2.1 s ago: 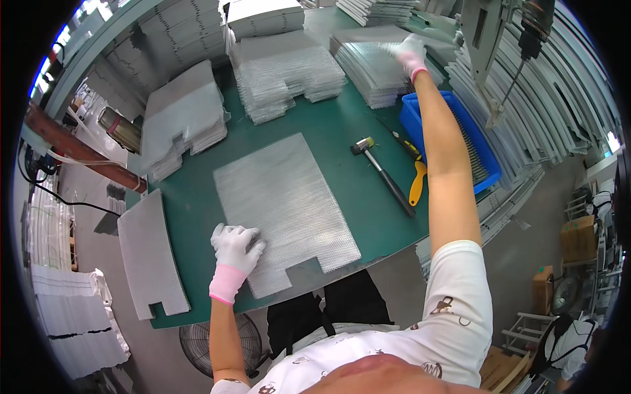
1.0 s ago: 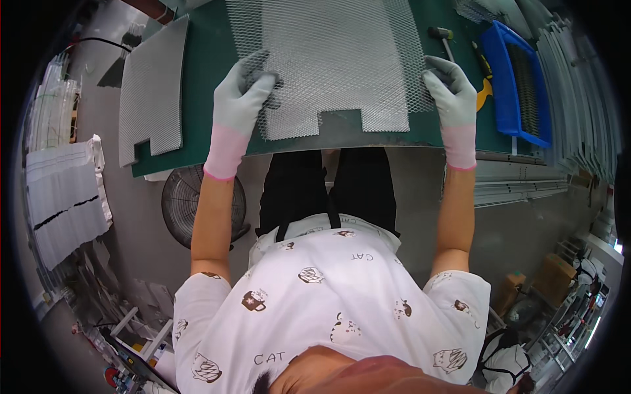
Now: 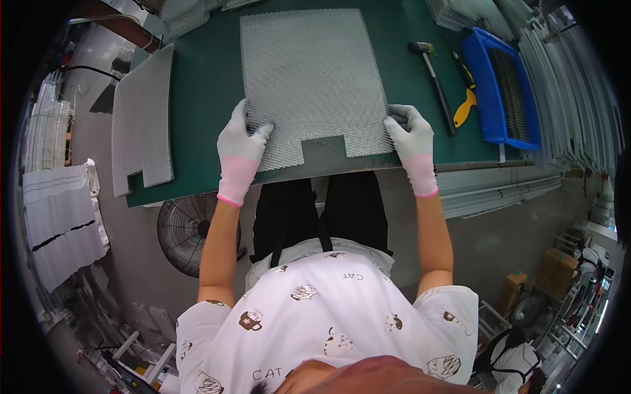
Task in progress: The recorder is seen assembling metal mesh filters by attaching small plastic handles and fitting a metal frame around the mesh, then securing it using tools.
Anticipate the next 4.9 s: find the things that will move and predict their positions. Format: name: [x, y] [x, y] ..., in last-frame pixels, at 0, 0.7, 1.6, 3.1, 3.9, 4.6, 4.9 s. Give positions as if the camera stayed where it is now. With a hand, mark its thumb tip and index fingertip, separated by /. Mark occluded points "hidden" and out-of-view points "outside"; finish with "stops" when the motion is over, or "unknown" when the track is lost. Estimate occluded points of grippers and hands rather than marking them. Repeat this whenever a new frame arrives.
thin open metal mesh sheet: [312, 81] [315, 82] [320, 74] [333, 119] [328, 124] [334, 125] [334, 114]
notched silver mesh panel: [312, 83] [315, 84] [320, 74] [333, 119] [328, 124] [334, 125] [334, 114]
grey-green plastic handle: hidden hidden hidden [469, 156] [352, 197] [368, 190] [356, 190]
left hand: [270, 125]/[244, 103] [286, 125]/[258, 81] [277, 133]/[290, 104] [312, 165]/[310, 131] [316, 190]/[323, 192] [360, 200]/[364, 191] [370, 166]/[366, 159]
right hand: [388, 118]/[391, 109] [321, 175]/[325, 122] [491, 112]/[512, 109] [464, 173]/[470, 159] [353, 199]/[347, 196] [348, 194]/[343, 192] [347, 195]/[345, 191]

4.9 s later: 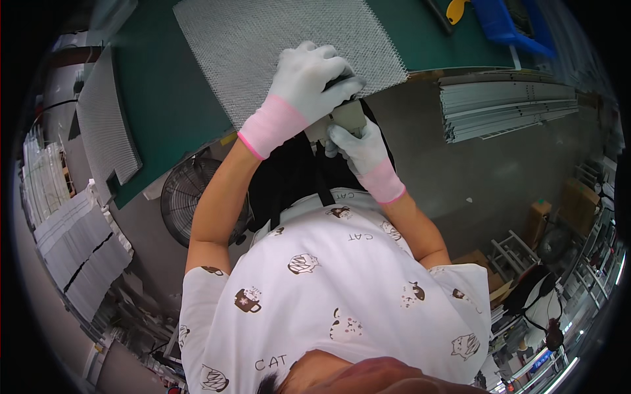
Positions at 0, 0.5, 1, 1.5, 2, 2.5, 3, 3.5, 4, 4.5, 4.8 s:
thin open metal mesh sheet: [286, 34] [287, 34] [289, 34] [302, 68] [302, 69] [301, 64] outside outside outside stops
notched silver mesh panel: [286, 34] [287, 34] [289, 34] [302, 68] [302, 69] [301, 64] outside outside outside stops
grey-green plastic handle: [342, 118] [339, 122] [343, 101] [344, 131] [342, 123] [341, 123] [277, 42] [284, 28] stops
bendable metal frame strip: hidden hidden hidden hidden hidden hidden hidden hidden [488, 111] [470, 114] [449, 118]
left hand: [352, 86]/[345, 79] [347, 94]/[345, 82] [338, 83]/[348, 75] [322, 82]/[320, 43] [321, 84]/[321, 43] [333, 100]/[317, 42] [262, 20]/outside [262, 54]/[257, 28] [388, 149]/[385, 112] [370, 124]/[363, 121] [355, 138]/[356, 135]
right hand: [331, 126]/[330, 123] [332, 124]/[330, 126] [327, 107]/[323, 111] [350, 132]/[339, 138] [348, 122]/[336, 132] [344, 124]/[337, 132] [364, 97]/[360, 87] [446, 127]/[443, 107] [398, 122]/[399, 105] [397, 123]/[418, 127] [418, 113]/[420, 113]

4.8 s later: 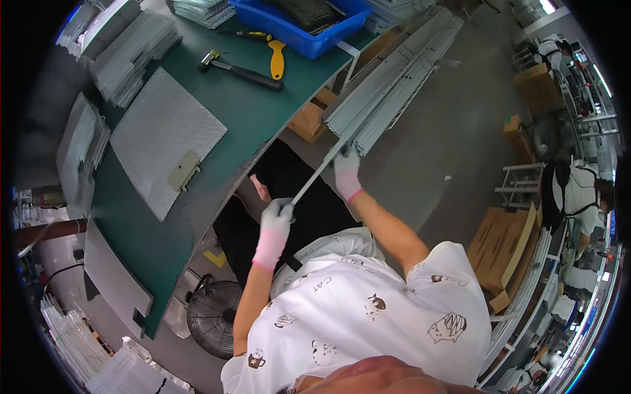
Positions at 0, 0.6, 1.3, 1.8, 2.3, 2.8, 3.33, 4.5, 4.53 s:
bendable metal frame strip: [350, 136] [248, 205] [283, 281] [302, 272] [304, 274] [302, 276] [300, 277] [305, 271] [305, 271]
left hand: [286, 207]/[288, 203] [155, 361]/[143, 351] [130, 207]/[140, 196] [160, 216]/[163, 209] [157, 214]/[166, 214] [152, 218]/[163, 220] [159, 220]/[163, 220] stops
right hand: [329, 151]/[333, 149] [401, 64]/[394, 64] [215, 7]/[212, 15] [222, 118]/[229, 113] [234, 110]/[238, 98] [233, 118]/[237, 105] [226, 121]/[230, 108] [218, 115]/[225, 118] [217, 115]/[225, 117]

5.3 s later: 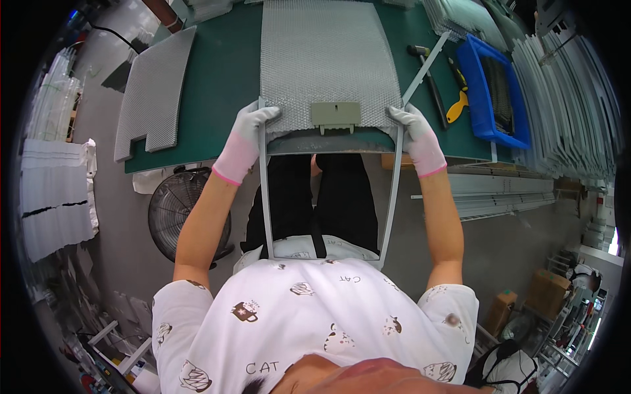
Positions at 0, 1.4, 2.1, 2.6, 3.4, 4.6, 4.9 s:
thin open metal mesh sheet: [327, 61] outside outside outside [324, 8] [315, 40] [325, 41]
notched silver mesh panel: [327, 61] outside outside outside [324, 8] [315, 40] [325, 41]
grey-green plastic handle: [335, 114] outside [338, 14] [336, 14] [325, 76] [323, 90] [323, 84]
bendable metal frame strip: [325, 260] [340, 89] [337, 86] [333, 81] [324, 86] [323, 90] [324, 84]
left hand: [272, 96]/[280, 103] outside outside outside [239, 57]/[240, 46] [190, 45]/[194, 22] [173, 32]/[178, 12]
right hand: [389, 103]/[385, 98] outside outside outside [409, 62]/[418, 45] [447, 50]/[450, 40] [428, 44]/[440, 39]

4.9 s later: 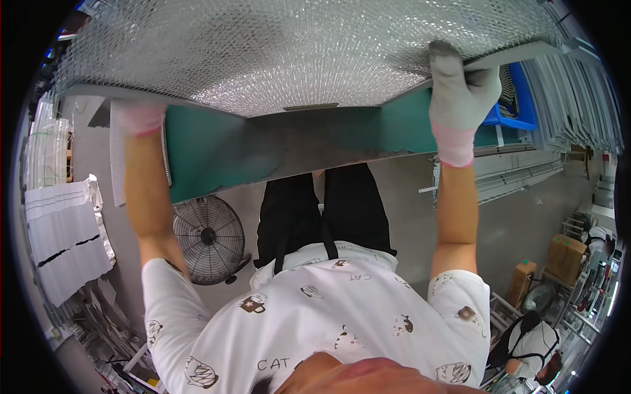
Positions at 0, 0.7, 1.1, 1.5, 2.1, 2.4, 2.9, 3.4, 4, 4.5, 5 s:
thin open metal mesh sheet: [306, 54] [323, 50] [322, 53] [313, 57] [307, 28] [307, 15] [308, 9] [291, 19] [273, 25] [273, 17] [259, 22]
notched silver mesh panel: [306, 54] [323, 50] [322, 53] [313, 57] [307, 28] [307, 15] [308, 9] [291, 19] [273, 25] [273, 17] [259, 22]
grey-green plastic handle: [311, 106] [314, 99] [315, 100] [313, 100] [307, 101] [307, 107] [296, 112] [284, 118] [266, 123] [269, 119] [259, 126]
bendable metal frame strip: [312, 109] [314, 105] [316, 106] [313, 107] [307, 110] [308, 116] [297, 122] [284, 128] [267, 134] [267, 129] [258, 137]
left hand: [145, 69]/[146, 46] [265, 110]/[264, 91] [263, 112]/[261, 93] [262, 113]/[258, 93] [155, 1]/outside outside unknown
right hand: [424, 48]/[436, 38] [367, 105]/[370, 100] [368, 105]/[370, 101] outside outside unknown

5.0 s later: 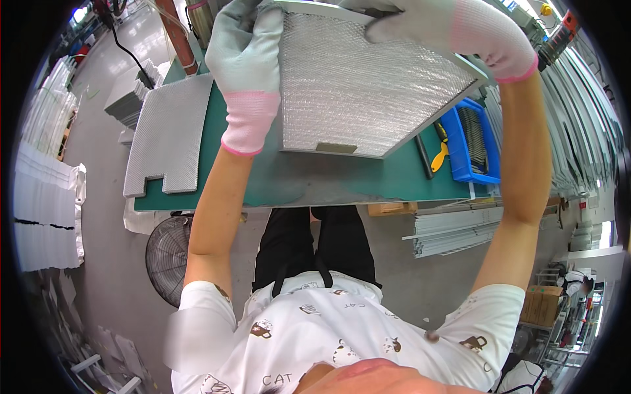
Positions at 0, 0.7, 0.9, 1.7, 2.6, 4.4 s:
thin open metal mesh sheet: [355, 87] [347, 89] [349, 89] [323, 85] [283, 88] [285, 155]
notched silver mesh panel: [355, 87] [347, 89] [349, 89] [323, 85] [283, 88] [285, 155]
grey-green plastic handle: [336, 148] [331, 149] [332, 150] hidden [228, 97] [224, 115]
bendable metal frame strip: [333, 155] [327, 156] [329, 157] [178, 74] [215, 96] [211, 113]
black-handled mallet: [423, 154] [423, 154] [423, 154] [423, 154] [402, 128] [416, 130]
left hand: [264, 2]/outside [284, 23]/[275, 0] [292, 30]/outside [336, 44]/[346, 15] [374, 78]/[358, 52] [349, 195]/[330, 186]
right hand: [378, 36]/[343, 17] [378, 44]/[343, 26] [381, 40]/[341, 22] [365, 85]/[369, 51] [407, 148]/[409, 124] [441, 119]/[447, 116]

